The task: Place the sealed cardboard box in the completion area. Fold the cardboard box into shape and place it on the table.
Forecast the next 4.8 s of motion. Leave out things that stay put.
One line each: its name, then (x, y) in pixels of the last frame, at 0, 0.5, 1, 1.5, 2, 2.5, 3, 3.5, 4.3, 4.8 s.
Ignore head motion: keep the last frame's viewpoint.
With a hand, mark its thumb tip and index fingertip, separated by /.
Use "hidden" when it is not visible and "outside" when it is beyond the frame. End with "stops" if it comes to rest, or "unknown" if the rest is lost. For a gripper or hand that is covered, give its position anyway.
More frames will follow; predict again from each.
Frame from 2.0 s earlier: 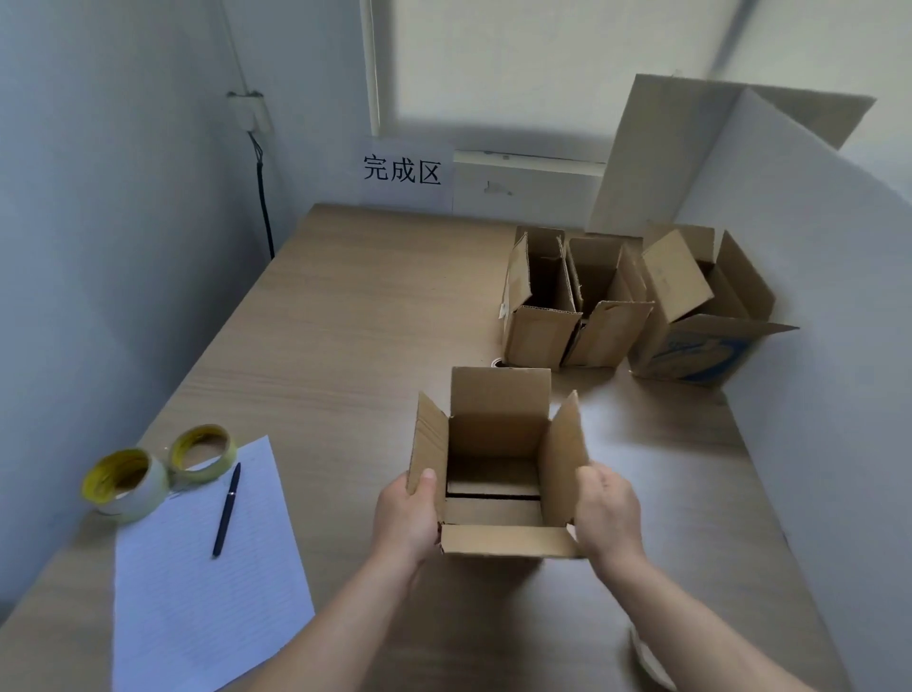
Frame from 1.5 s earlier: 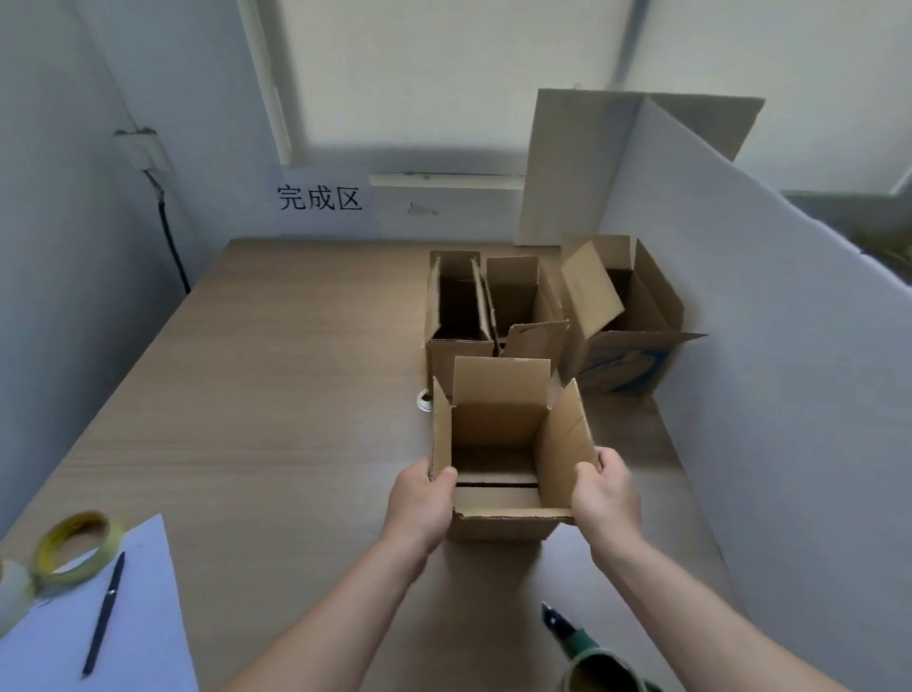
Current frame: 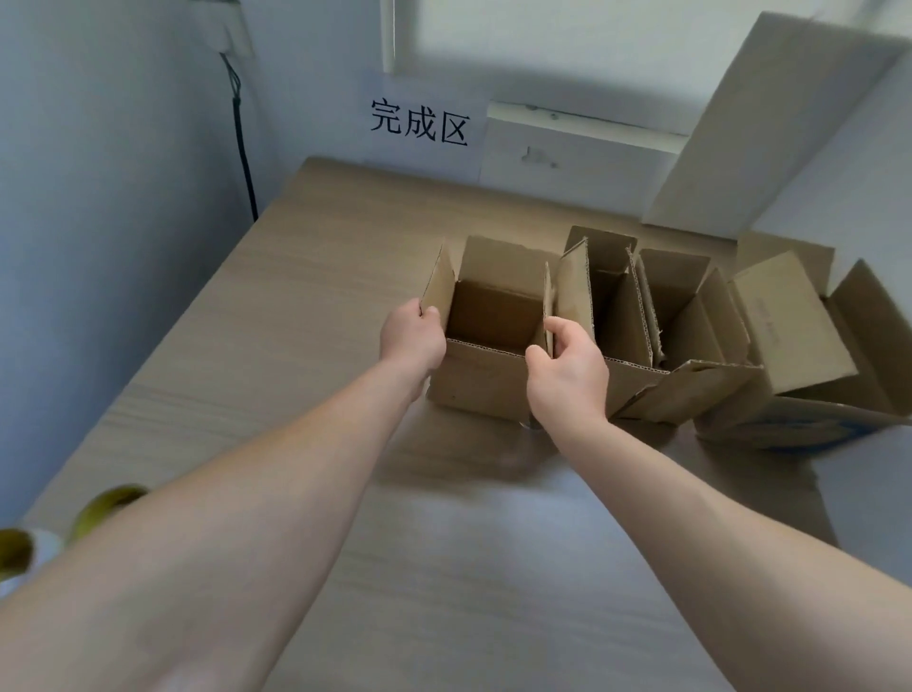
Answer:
small open cardboard box: (492, 331) (492, 319) (471, 293) stops
left hand: (425, 315)/(427, 327) (426, 320)/(404, 320) (393, 673)/(348, 597) unknown
right hand: (542, 348)/(547, 316) (540, 387)/(534, 353) (494, 593)/(477, 519) outside unknown

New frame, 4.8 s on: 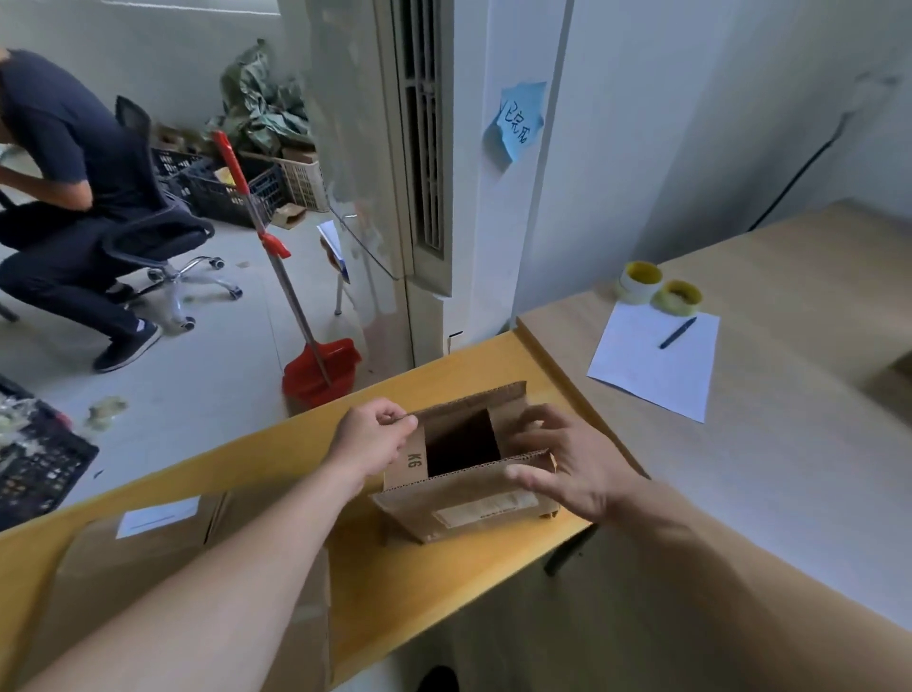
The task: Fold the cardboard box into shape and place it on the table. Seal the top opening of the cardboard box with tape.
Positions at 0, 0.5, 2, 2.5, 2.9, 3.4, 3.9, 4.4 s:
cardboard box with white label: (463, 468) (468, 461) (878, 514) (891, 509) (884, 510) (876, 512) outside (905, 510)
left hand: (412, 415)/(410, 424) (414, 437)/(420, 428) (883, 439)/(861, 438) outside outside outside outside outside
right hand: (504, 466)/(505, 454) (498, 428)/(526, 377) outside outside outside outside outside outside

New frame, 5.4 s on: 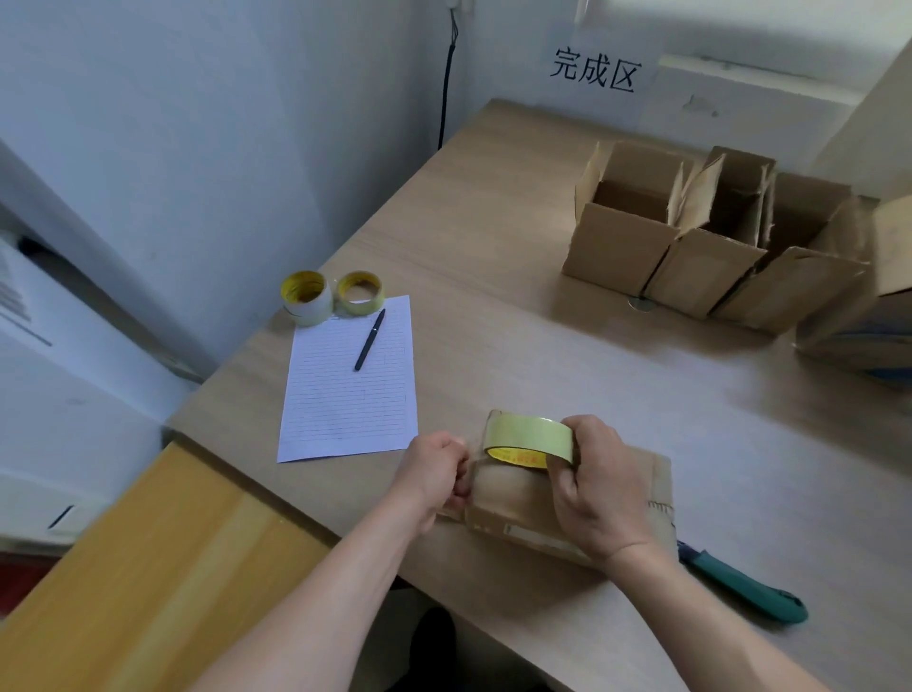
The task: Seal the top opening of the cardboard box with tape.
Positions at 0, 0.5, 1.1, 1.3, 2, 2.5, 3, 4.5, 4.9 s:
cardboard box with white label: (556, 499) (564, 495) (569, 497) (562, 488) (563, 488) (566, 481) (579, 458) (569, 393) (569, 393)
clear tape roll with yellow core: (529, 441) (530, 444) (590, 446) (697, 486) (755, 569) (717, 589) (655, 595) (620, 600) (619, 604)
green utility knife: (741, 585) (741, 585) (741, 585) (741, 585) (741, 585) (741, 585) (741, 585) (729, 586) (762, 626)
left hand: (459, 451)/(463, 459) (475, 443)/(472, 450) (496, 426)/(520, 419) (496, 425)/(519, 420) (506, 429)/(527, 421) (559, 421)/(555, 394) (628, 478)/(611, 367) (587, 523)/(596, 549) (589, 521)/(596, 544)
right hand: (558, 452)/(558, 437) (549, 457)/(557, 440) (576, 441)/(598, 434) (652, 435)/(690, 454) (671, 478)/(720, 519) (660, 508)/(666, 446) (631, 501)/(654, 449) (746, 623)/(729, 563) (724, 608)/(706, 572)

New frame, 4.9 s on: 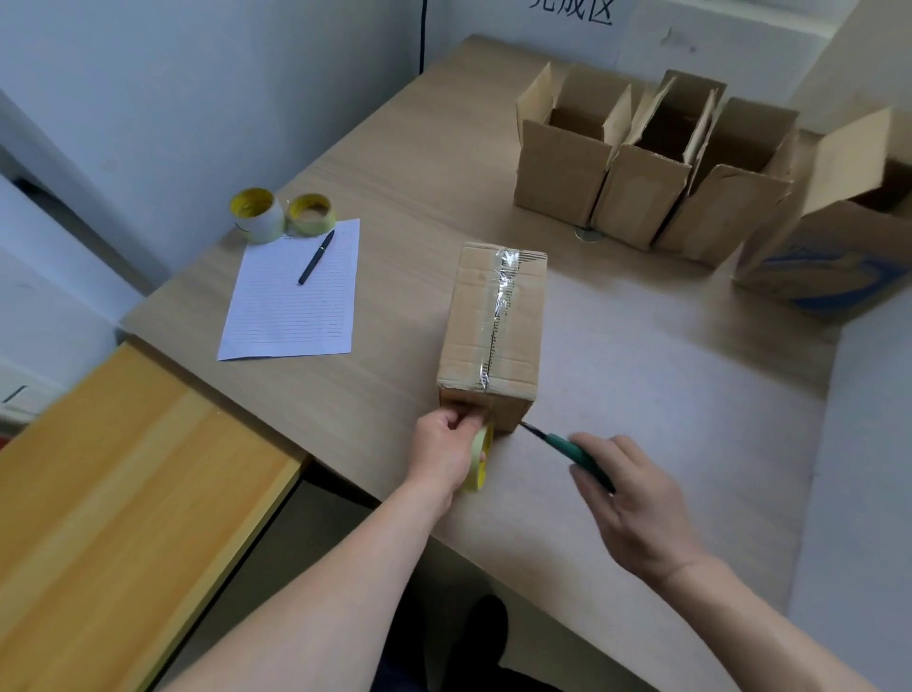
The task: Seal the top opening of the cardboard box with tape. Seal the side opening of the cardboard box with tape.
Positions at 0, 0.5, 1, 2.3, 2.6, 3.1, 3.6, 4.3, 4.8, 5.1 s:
cardboard box with white label: (493, 332) (493, 332) (493, 332) (493, 332) (493, 332) (493, 332) (493, 332) (493, 332) (493, 332) (506, 302)
clear tape roll with yellow core: (479, 457) (476, 464) (473, 456) (433, 364) (464, 352) (488, 354) (497, 378) (548, 350) stops
green utility knife: (576, 455) (525, 423) (614, 456) hidden (617, 469) stops
left hand: (483, 406)/(485, 424) (475, 409)/(478, 432) (477, 398)/(474, 420) (451, 335)/(462, 332) (465, 335)/(480, 323) (475, 342)/(500, 317) (463, 311)/(471, 323) (429, 279)/(419, 304) (435, 290)/(418, 310) (461, 290)/(475, 235)
right hand: (577, 467)/(570, 441) (540, 431)/(534, 406) (618, 476)/(617, 447) (470, 329)/(474, 297) (480, 326)/(493, 301) (487, 341)/(479, 338) (476, 332)/(478, 344) (533, 328)/(555, 313) (517, 316)/(549, 313) (510, 328)/(544, 320)

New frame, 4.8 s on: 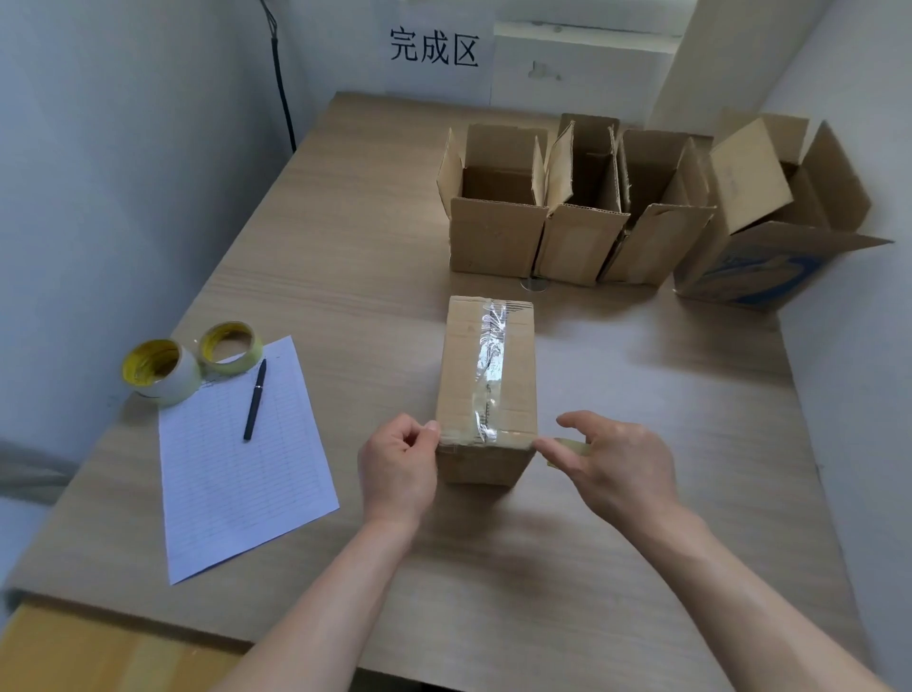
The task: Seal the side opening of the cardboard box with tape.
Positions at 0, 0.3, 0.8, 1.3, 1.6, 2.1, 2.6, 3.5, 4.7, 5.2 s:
clear tape roll with yellow core: (573, 452) (567, 454) (568, 456) (596, 401) (602, 400) (602, 400) (601, 398) (576, 435) (583, 426) (638, 395)
green utility knife: (704, 580) (704, 580) (704, 580) (704, 580) (666, 554) (577, 512) (571, 501) (638, 561) stops
left hand: (429, 424)/(420, 456) (464, 423)/(460, 356) (541, 464)/(545, 414) (570, 415)/(578, 408) (573, 421)/(579, 416) (576, 424)/(581, 419) (578, 420)/(579, 416) (561, 421)/(569, 397) (539, 444)/(549, 402) (524, 425)/(546, 404)
right hand: (536, 433)/(559, 410) (530, 446)/(553, 417) (582, 473)/(582, 481) (633, 450)/(651, 412) (673, 597)/(674, 572) (573, 536)/(570, 492) (570, 523)/(576, 489) (564, 426)/(559, 393) (576, 436)/(578, 435) (636, 386)/(639, 393)

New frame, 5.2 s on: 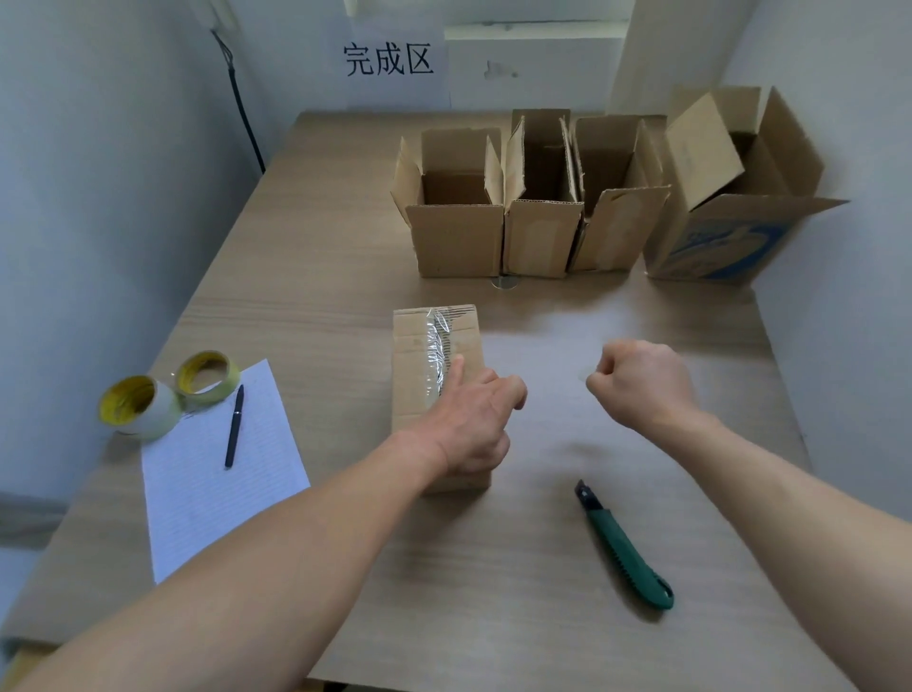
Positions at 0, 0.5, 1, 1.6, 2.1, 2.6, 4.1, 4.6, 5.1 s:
cardboard box with white label: (439, 392) (453, 389) (457, 389) (450, 413) (422, 374) stops
clear tape roll with yellow core: (604, 382) (597, 424) (591, 419) (574, 436) (551, 470) hidden (535, 371) (518, 370) (514, 366)
left hand: (492, 424)/(513, 401) (523, 424)/(465, 349) (438, 457)/(441, 387) (511, 450)/(434, 375) (485, 460)/(476, 395) (460, 464)/(470, 478) (410, 441)/(420, 443) (407, 441)/(415, 438) (404, 408)/(343, 381)
right hand: (601, 373)/(605, 380) (588, 379)/(586, 389) (586, 373)/(584, 386) (570, 398)/(567, 406) (527, 426)/(524, 436) (493, 465)/(494, 471) (518, 381)/(520, 369) (496, 380)/(477, 354) (493, 380)/(476, 362)

